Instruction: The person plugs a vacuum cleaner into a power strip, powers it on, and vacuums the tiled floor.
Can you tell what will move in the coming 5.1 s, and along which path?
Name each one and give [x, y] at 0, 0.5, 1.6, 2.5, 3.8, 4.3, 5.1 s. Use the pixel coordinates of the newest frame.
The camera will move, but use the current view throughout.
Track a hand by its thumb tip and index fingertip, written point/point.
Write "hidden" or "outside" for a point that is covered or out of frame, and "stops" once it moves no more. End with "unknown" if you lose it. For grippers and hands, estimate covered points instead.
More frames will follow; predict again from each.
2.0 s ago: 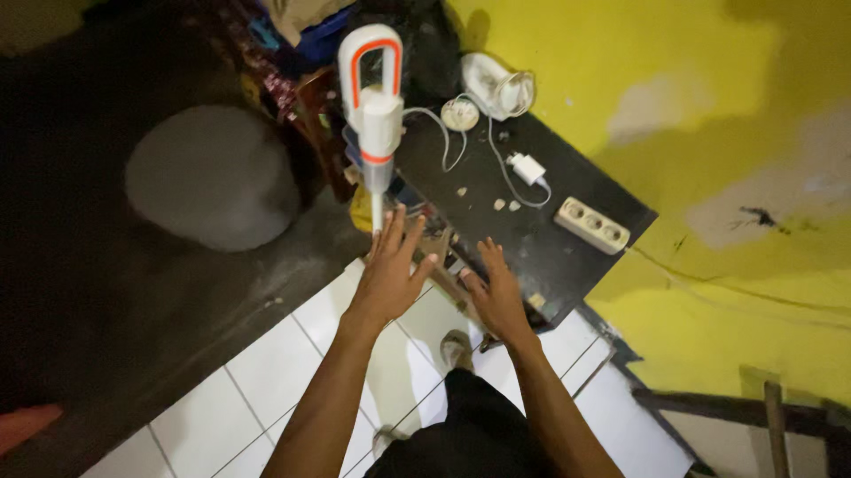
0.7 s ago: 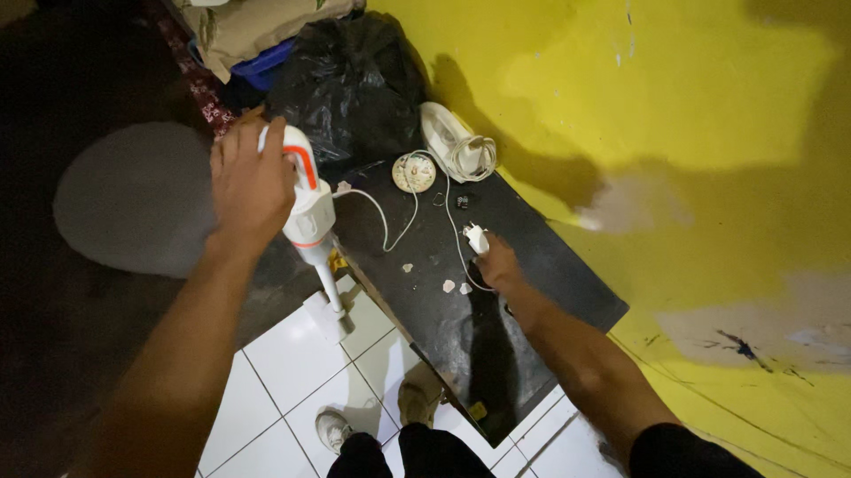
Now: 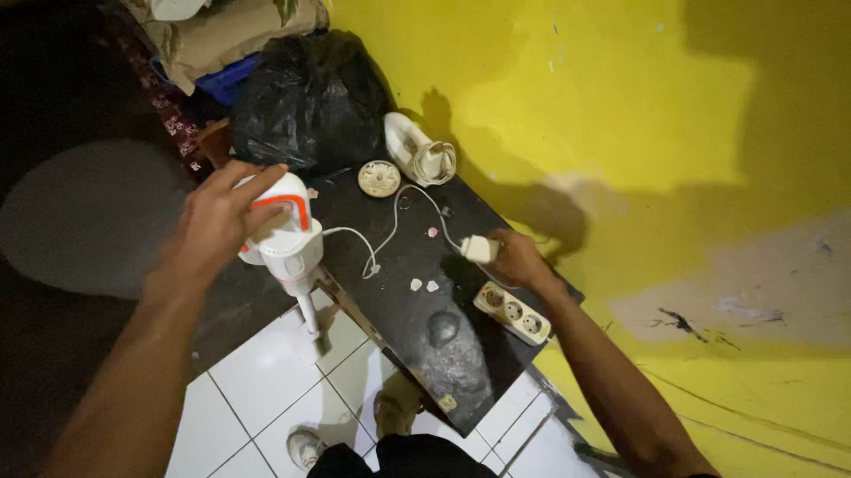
white and orange stick vacuum cleaner: [289, 248] [299, 256] [306, 253] [304, 260] [223, 284] [189, 342] [169, 396]
white power plug with cord: [480, 248] [499, 293] [474, 262] [471, 264] hidden [420, 230] hidden
left hand: [285, 215]/[284, 169] [303, 213]/[302, 173] [317, 211]/[309, 173] [311, 218]/[302, 176] [220, 276]/[189, 248] [192, 324]/[166, 310] [221, 393]/[205, 416]
right hand: [483, 264]/[488, 241] [511, 307]/[504, 279] [485, 272]/[484, 258] [476, 279]/[475, 257] [176, 246]/[195, 239] [156, 313]/[191, 315] [90, 369]/[116, 372]

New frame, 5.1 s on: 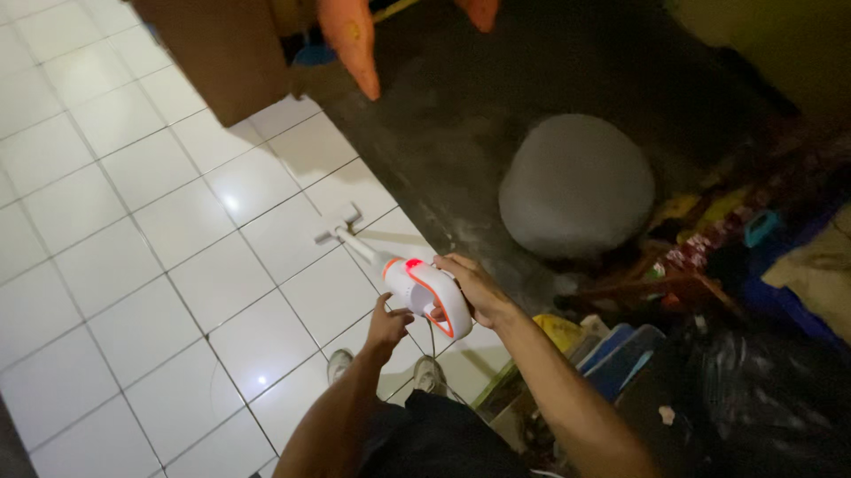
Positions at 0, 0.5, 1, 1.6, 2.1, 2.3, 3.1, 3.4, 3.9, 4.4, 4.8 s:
white and orange stick vacuum cleaner: [410, 283] [415, 281] [413, 288] [416, 313] [413, 314] [414, 315] [415, 313] [415, 313] [414, 311] [415, 303] [409, 287]
left hand: [407, 313]/[390, 296] [428, 314]/[400, 297] [419, 321]/[403, 306] [394, 293]/[416, 295] [401, 308]/[399, 300] [407, 316]/[413, 295] [412, 323]/[414, 299] [402, 319]/[413, 297] [407, 316]/[414, 296] [431, 323]/[419, 288] [423, 287]/[405, 268]
right hand: [439, 260]/[434, 273] [444, 262]/[439, 268] [445, 272]/[439, 277] [439, 300]/[428, 314] [420, 305]/[415, 321] [422, 305]/[420, 322] [420, 302]/[418, 320] [419, 303]/[418, 319] [419, 300]/[417, 318] [418, 293]/[420, 312] [426, 301]/[420, 283]

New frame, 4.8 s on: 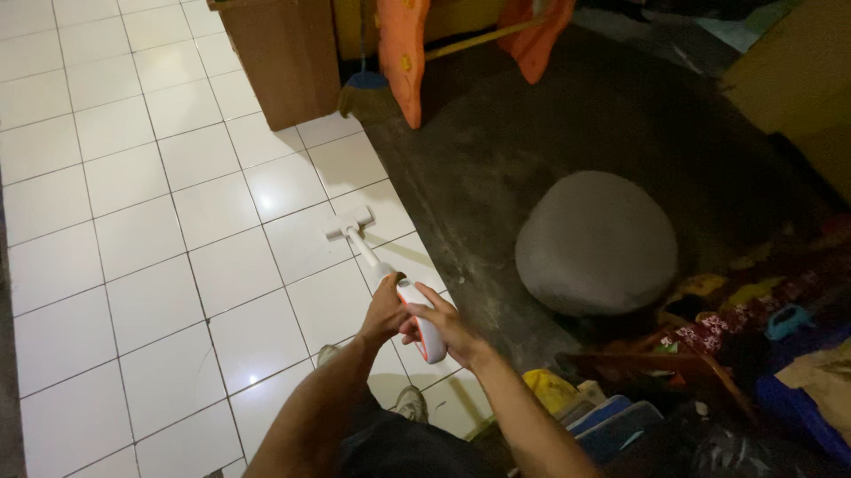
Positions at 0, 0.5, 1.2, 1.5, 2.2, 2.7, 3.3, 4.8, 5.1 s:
white and orange stick vacuum cleaner: [403, 293] [384, 256] [328, 181] [323, 179] [316, 168] [307, 167] [321, 180] [317, 177] [341, 188]
left hand: [417, 298]/[405, 277] [405, 268]/[393, 246] [361, 198]/[359, 179] [359, 199]/[356, 178] [346, 184]/[350, 165] [340, 192]/[337, 170] [364, 200]/[358, 175] [353, 188]/[354, 167] [389, 184]/[384, 165]
right hand: [413, 306]/[413, 290] [391, 270]/[401, 250] [336, 176]/[345, 172] [335, 177]/[342, 174] [334, 154]/[336, 169] [317, 161]/[317, 168] [339, 158]/[339, 168] [344, 160]/[338, 173] [365, 147]/[359, 165]

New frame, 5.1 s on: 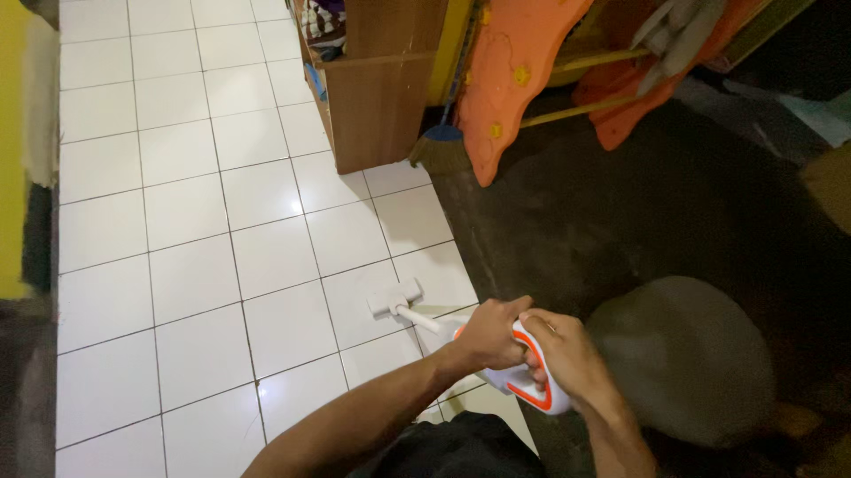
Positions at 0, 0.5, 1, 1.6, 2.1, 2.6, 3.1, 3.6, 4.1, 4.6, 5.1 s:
white and orange stick vacuum cleaner: [481, 349] [454, 317] [484, 356] [426, 314] [472, 339] [439, 303] [459, 318] [445, 265] [481, 257] [449, 222] [494, 236]
left hand: [533, 347]/[525, 321] [494, 339]/[490, 312] [535, 352]/[526, 328] [463, 330]/[462, 305] [517, 340]/[513, 317] [470, 317]/[470, 299] [494, 333]/[493, 313] [466, 282]/[471, 259] [509, 271]/[513, 254] [467, 234]/[468, 218] [523, 251]/[528, 233]
right hand: [524, 318]/[512, 335] [491, 312]/[479, 311] [528, 327]/[524, 352] [462, 306]/[451, 305] [518, 316]/[504, 332] [470, 300]/[461, 299] [494, 310]/[483, 321] [472, 261]/[463, 262] [515, 247]/[504, 253] [469, 212]/[459, 217] [533, 225]/[519, 232]

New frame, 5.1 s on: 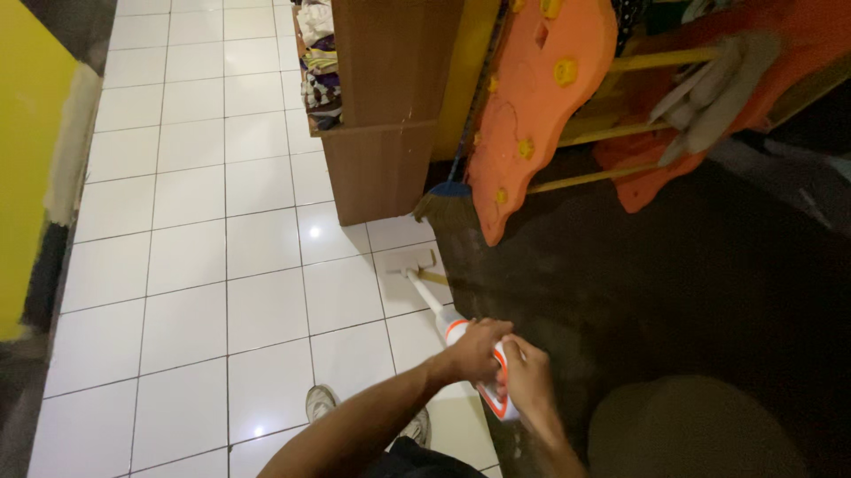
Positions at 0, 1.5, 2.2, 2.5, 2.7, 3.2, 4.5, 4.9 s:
white and orange stick vacuum cleaner: [467, 344] [423, 334] [372, 311] [387, 321] [393, 332] [368, 319] [395, 335] [365, 315]
left hand: [500, 360]/[506, 341] [454, 343]/[455, 319] [400, 318]/[400, 301] [418, 329]/[413, 307] [427, 337]/[424, 315] [401, 328]/[394, 311] [429, 343]/[426, 314] [403, 343]/[403, 297]
right hand: [506, 341]/[493, 343] [453, 324]/[446, 331] [393, 304]/[384, 306] [408, 304]/[406, 317] [417, 314]/[418, 331] [389, 315]/[382, 313] [422, 321]/[416, 329] [397, 317]/[392, 303]

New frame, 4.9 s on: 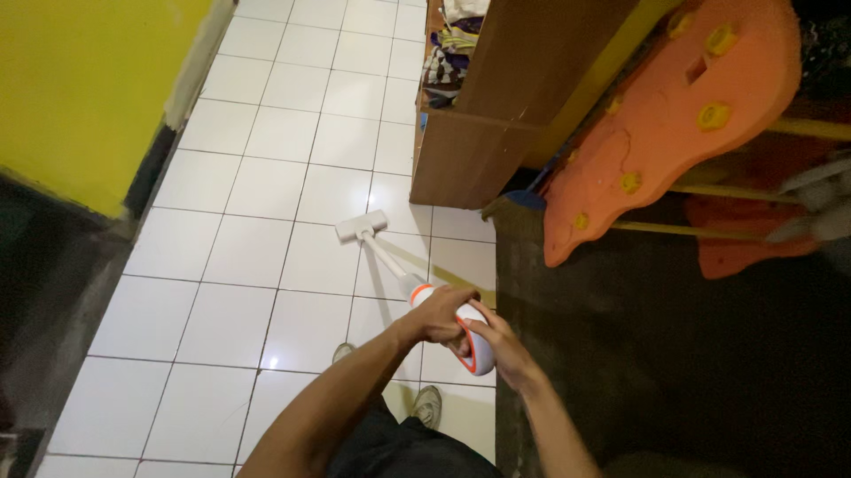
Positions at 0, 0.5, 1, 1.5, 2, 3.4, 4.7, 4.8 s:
white and orange stick vacuum cleaner: [435, 307] [481, 371] [448, 331] [495, 379] [465, 346] [561, 430] [529, 355] [524, 339]
left hand: [463, 348]/[476, 302] [531, 388]/[529, 360] [488, 352]/[485, 332] [547, 397]/[544, 378] [503, 373]/[503, 353] [611, 457]/[626, 437] [557, 380]/[572, 357] [547, 364]/[555, 345]
right hand: [468, 321]/[463, 303] [526, 369]/[525, 360] [484, 341]/[482, 332] [546, 377]/[544, 370] [506, 357]/[504, 347] [625, 430]/[622, 423] [569, 372]/[572, 365] [557, 357]/[560, 349]

